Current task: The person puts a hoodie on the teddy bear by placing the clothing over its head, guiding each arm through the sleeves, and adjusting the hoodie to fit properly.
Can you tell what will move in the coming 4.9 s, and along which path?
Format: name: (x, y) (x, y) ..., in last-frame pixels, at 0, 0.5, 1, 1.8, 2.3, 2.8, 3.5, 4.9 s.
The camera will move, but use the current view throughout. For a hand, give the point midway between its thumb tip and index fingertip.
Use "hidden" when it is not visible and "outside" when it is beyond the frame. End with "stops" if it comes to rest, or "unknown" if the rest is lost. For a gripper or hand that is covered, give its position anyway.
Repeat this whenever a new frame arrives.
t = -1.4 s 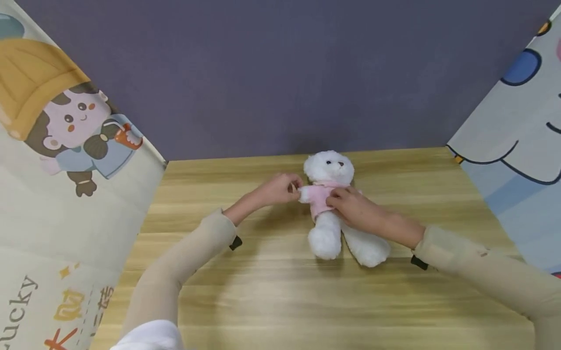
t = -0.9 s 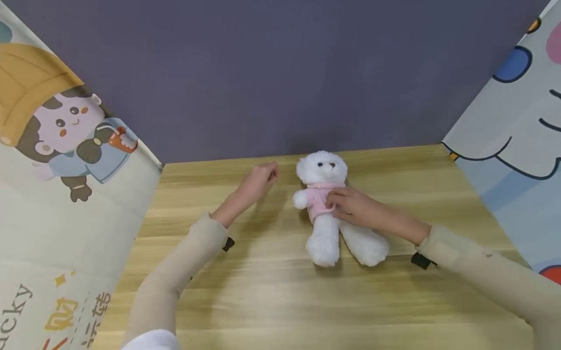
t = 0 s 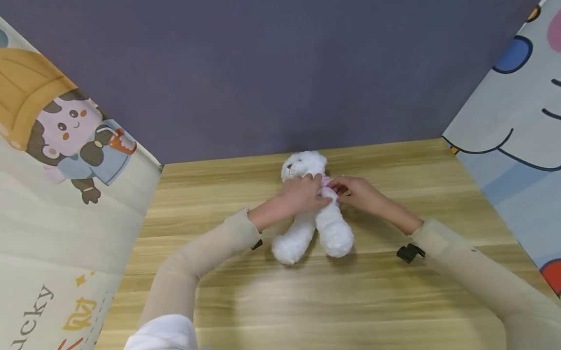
white teddy bear: (314, 204) (309, 206) (306, 207) (297, 238) (297, 239) (297, 237) (298, 239) (305, 235)
small pink hoodie: (325, 184) (325, 190) (321, 188) (311, 228) (312, 228) (313, 227) (313, 229) (318, 225)
left hand: (327, 191) (322, 191) (318, 187) (306, 231) (305, 231) (299, 230) (300, 233) (311, 235)
right hand: (336, 193) (333, 203) (324, 199) (335, 227) (333, 230) (341, 225) (339, 232) (348, 226)

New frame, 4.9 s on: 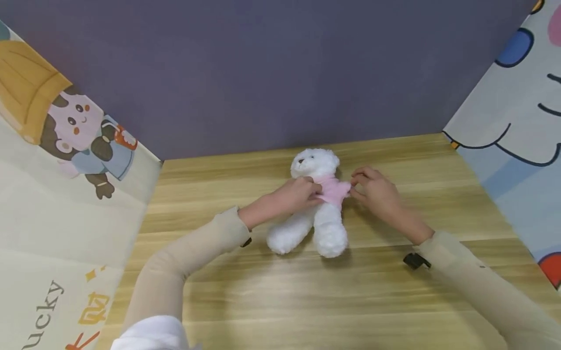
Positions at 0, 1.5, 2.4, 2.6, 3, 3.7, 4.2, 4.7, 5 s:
white teddy bear: (317, 201) (315, 206) (312, 204) (315, 205) (312, 208) (314, 202) (309, 203) (314, 212) (315, 206)
small pink hoodie: (329, 191) (330, 198) (312, 194) (314, 195) (312, 199) (314, 192) (311, 190) (314, 204) (315, 197)
left hand: (324, 200) (332, 194) (293, 195) (287, 195) (290, 197) (289, 192) (305, 205) unknown
right hand: (356, 188) (359, 185) (330, 199) (343, 199) unknown

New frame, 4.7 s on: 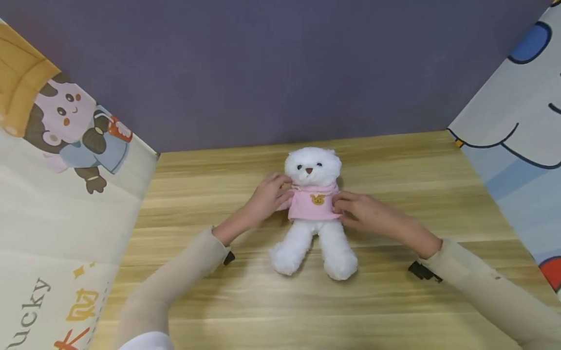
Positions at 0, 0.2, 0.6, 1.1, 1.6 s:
right hand: (340, 216) (334, 198) (336, 196) (337, 185) (334, 188)

